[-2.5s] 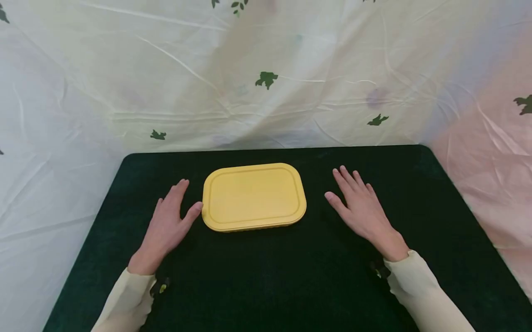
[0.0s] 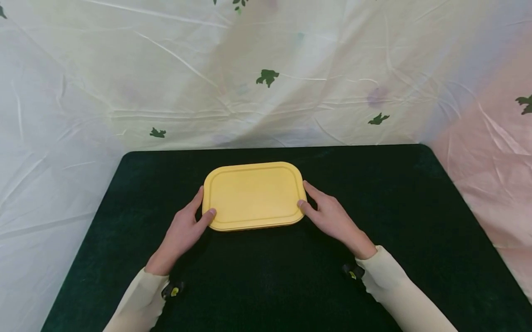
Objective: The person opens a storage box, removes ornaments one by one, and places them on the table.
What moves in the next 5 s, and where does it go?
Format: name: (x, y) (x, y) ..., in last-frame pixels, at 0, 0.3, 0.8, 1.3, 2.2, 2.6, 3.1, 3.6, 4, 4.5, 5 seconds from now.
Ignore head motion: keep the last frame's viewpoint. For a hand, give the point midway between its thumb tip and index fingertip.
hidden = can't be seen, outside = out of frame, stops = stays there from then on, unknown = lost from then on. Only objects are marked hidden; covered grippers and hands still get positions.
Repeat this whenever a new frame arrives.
yellow plastic lid: (254, 195) (255, 195) (254, 195) (255, 196) (254, 189) (261, 186) (293, 183) (325, 178) (350, 179) (372, 180) (374, 182)
right hand: (301, 190) (301, 191) (302, 190) (300, 195) (306, 183) (316, 179) (348, 177) (378, 174) (403, 175) (423, 178) (420, 183)

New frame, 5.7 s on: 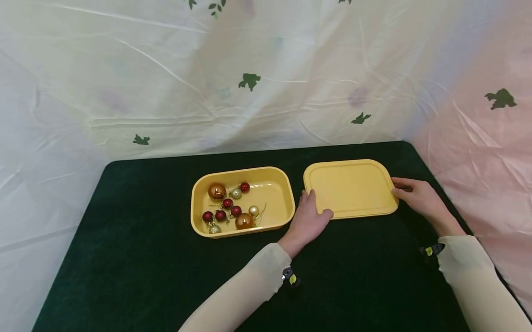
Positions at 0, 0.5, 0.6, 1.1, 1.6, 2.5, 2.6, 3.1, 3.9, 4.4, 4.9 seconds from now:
left hand: (322, 198) (328, 203) (328, 204) (333, 213) (293, 204) (206, 200) (202, 201) (198, 206) (200, 209) unknown
right hand: (391, 184) (392, 187) (393, 187) (397, 179) (384, 182) (335, 189) (328, 191) (290, 202) (253, 207) (240, 214) (238, 216)

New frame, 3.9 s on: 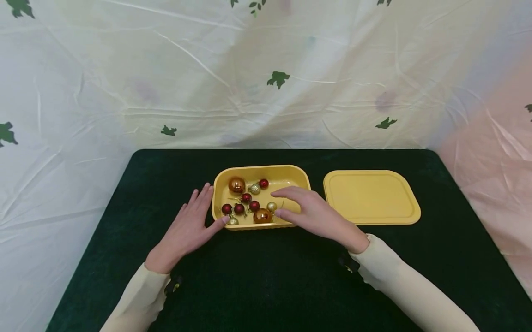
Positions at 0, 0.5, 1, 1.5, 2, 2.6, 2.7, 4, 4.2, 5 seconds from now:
large shiny copper ball ornament: (263, 217) (263, 217) (262, 216) (261, 215) (262, 212) (269, 199) (270, 198) (326, 205) (334, 208) (336, 227)
right hand: (274, 203) (260, 209) (257, 211) (259, 213) (260, 210) (270, 197) (272, 196) (329, 203) (336, 207) (340, 223)

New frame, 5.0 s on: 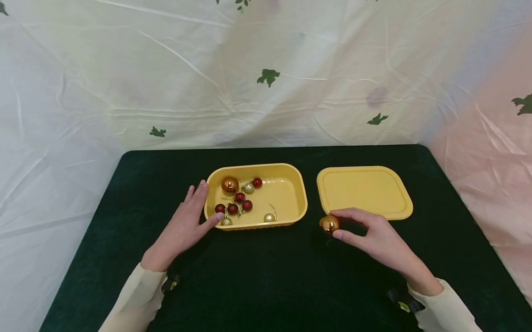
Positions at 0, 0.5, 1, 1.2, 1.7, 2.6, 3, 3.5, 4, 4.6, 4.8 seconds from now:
large shiny copper ball ornament: (329, 225) (326, 234) (325, 235) stops
right hand: (334, 221) (328, 231) (326, 232) (327, 231) (327, 230) (329, 214) (312, 208) (289, 206) (274, 207) (265, 209) (265, 210)

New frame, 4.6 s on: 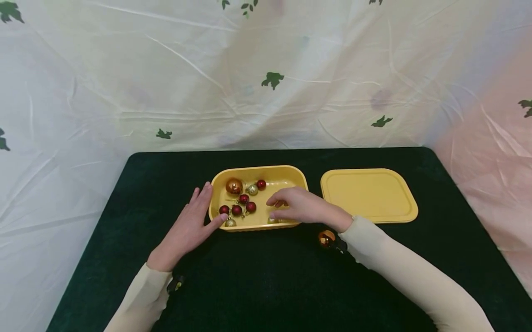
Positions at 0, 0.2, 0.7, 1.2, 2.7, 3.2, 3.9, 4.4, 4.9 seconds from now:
small pale gold ball ornament: (273, 219) (273, 219) (272, 219) (272, 219) (285, 201) (300, 201) (328, 205) (346, 213) (359, 222)
right hand: (269, 210) (269, 211) (270, 218) (271, 219) (285, 201) (302, 200) (331, 204) (349, 212) (361, 220)

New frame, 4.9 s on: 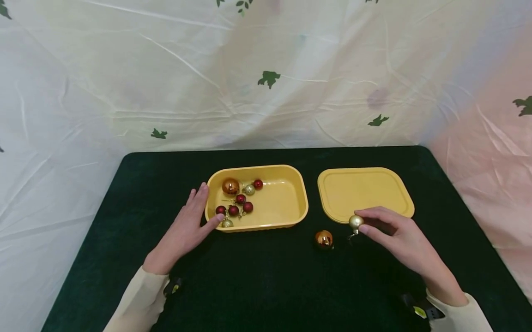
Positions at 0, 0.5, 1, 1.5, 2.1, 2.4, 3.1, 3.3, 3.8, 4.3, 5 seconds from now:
small pale gold ball ornament: (356, 221) (349, 229) (341, 232) stops
right hand: (358, 220) (352, 226) (342, 232) (340, 234) (340, 235) (339, 235) (352, 220) (350, 214) (332, 207) (303, 194) (263, 196)

